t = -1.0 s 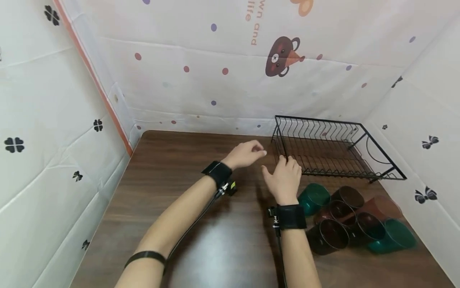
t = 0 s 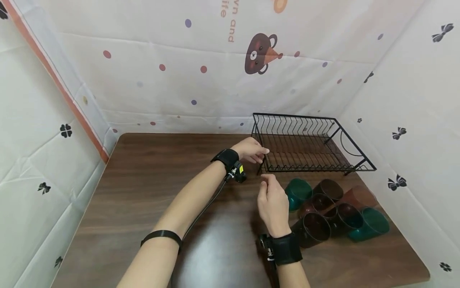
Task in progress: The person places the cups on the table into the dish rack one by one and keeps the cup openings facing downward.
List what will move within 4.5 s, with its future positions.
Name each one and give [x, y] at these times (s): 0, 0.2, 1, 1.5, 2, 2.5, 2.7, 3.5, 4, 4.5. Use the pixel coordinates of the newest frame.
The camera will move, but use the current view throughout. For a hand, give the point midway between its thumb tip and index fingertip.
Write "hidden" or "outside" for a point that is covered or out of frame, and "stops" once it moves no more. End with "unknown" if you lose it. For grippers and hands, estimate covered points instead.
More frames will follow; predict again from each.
black wire dish rack: [306, 146] [301, 146] [276, 147] [251, 147] [236, 148] [218, 151] stops
left hand: [268, 154] [262, 154] [233, 157] [201, 158] [181, 159] [160, 161] [157, 162] [159, 159] [157, 159] [150, 152]
right hand: [263, 180] [260, 184] [254, 177] [228, 176] [207, 178] [185, 184] [182, 186] [180, 189] [193, 210] [232, 214]

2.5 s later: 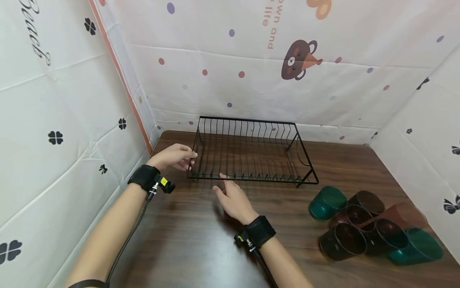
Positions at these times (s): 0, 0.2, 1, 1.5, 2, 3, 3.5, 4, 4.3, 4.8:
dark smoky plastic cup: [342, 242] [342, 242] [342, 242] [342, 242] [342, 242] [342, 242] [338, 234] [329, 231] [314, 225] [301, 222]
left hand: [196, 158] [193, 158] [195, 155] [194, 155] [190, 147] [238, 221] [235, 222] [231, 219] [240, 222] [269, 220]
right hand: [217, 181] [214, 182] [212, 185] [224, 205] [260, 214] [344, 242] [339, 249] [331, 246] [318, 240] [303, 238]

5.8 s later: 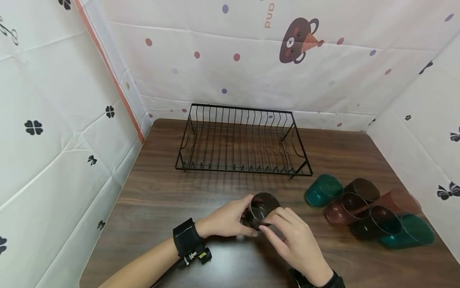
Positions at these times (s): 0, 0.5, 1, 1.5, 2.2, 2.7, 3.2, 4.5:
dark smoky plastic cup: [261, 210] [248, 211] [239, 209] [238, 208] [238, 210] [239, 210] [239, 209] [245, 211]
left hand: [263, 220] [251, 220] [238, 219] [236, 213] [235, 211] [234, 211] [235, 209] [254, 211]
right hand: [262, 229] [251, 231] [248, 228] [252, 228] [256, 232] [257, 221] [255, 213] [245, 220]

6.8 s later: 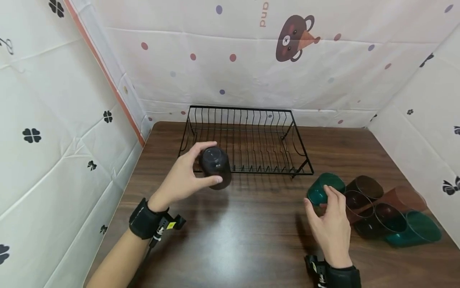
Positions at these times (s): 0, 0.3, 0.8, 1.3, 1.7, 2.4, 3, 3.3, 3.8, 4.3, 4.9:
dark smoky plastic cup: [216, 167] [211, 155] [208, 139] [206, 128] [203, 123] [201, 124] stops
left hand: [220, 163] [213, 148] [211, 133] [209, 121] [206, 115] [202, 118] [204, 118] [203, 116] [207, 116] [217, 125] [240, 157]
right hand: [319, 194] [322, 194] [326, 193] [328, 193] [329, 194] [329, 194] [328, 194] [328, 194] [328, 194] [327, 195] [322, 199]

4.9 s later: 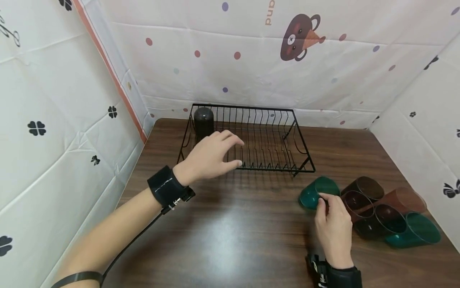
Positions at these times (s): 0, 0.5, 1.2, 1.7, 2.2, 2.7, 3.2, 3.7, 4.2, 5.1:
teal plastic cup: [318, 194] [301, 197] [271, 199] [249, 205] [243, 206] [242, 204] [242, 206] [244, 205] [243, 203] [238, 198]
left hand: [243, 155] [252, 190] [253, 204] [252, 212] [249, 214] [249, 212] [246, 213] [246, 213] [244, 208] [235, 195]
right hand: [323, 199] [309, 203] [275, 207] [253, 217] [247, 222] [242, 207] [238, 207] [244, 205] [253, 198] [251, 200]

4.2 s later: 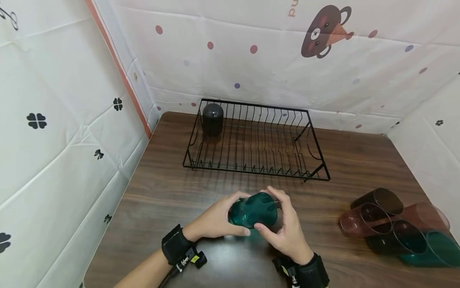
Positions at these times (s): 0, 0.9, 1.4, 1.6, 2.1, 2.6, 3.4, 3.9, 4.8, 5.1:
teal plastic cup: [253, 211] [247, 205] [246, 204] [246, 205] [245, 208] [250, 211] [250, 209] [249, 209] [244, 149] [242, 139]
left hand: [253, 215] [245, 202] [243, 199] [243, 200] [247, 205] [255, 210] [256, 206] [256, 206] [247, 141] [247, 130]
right hand: [265, 208] [262, 208] [258, 211] [255, 213] [251, 215] [250, 216] [250, 216] [250, 216] [258, 217] [276, 220]

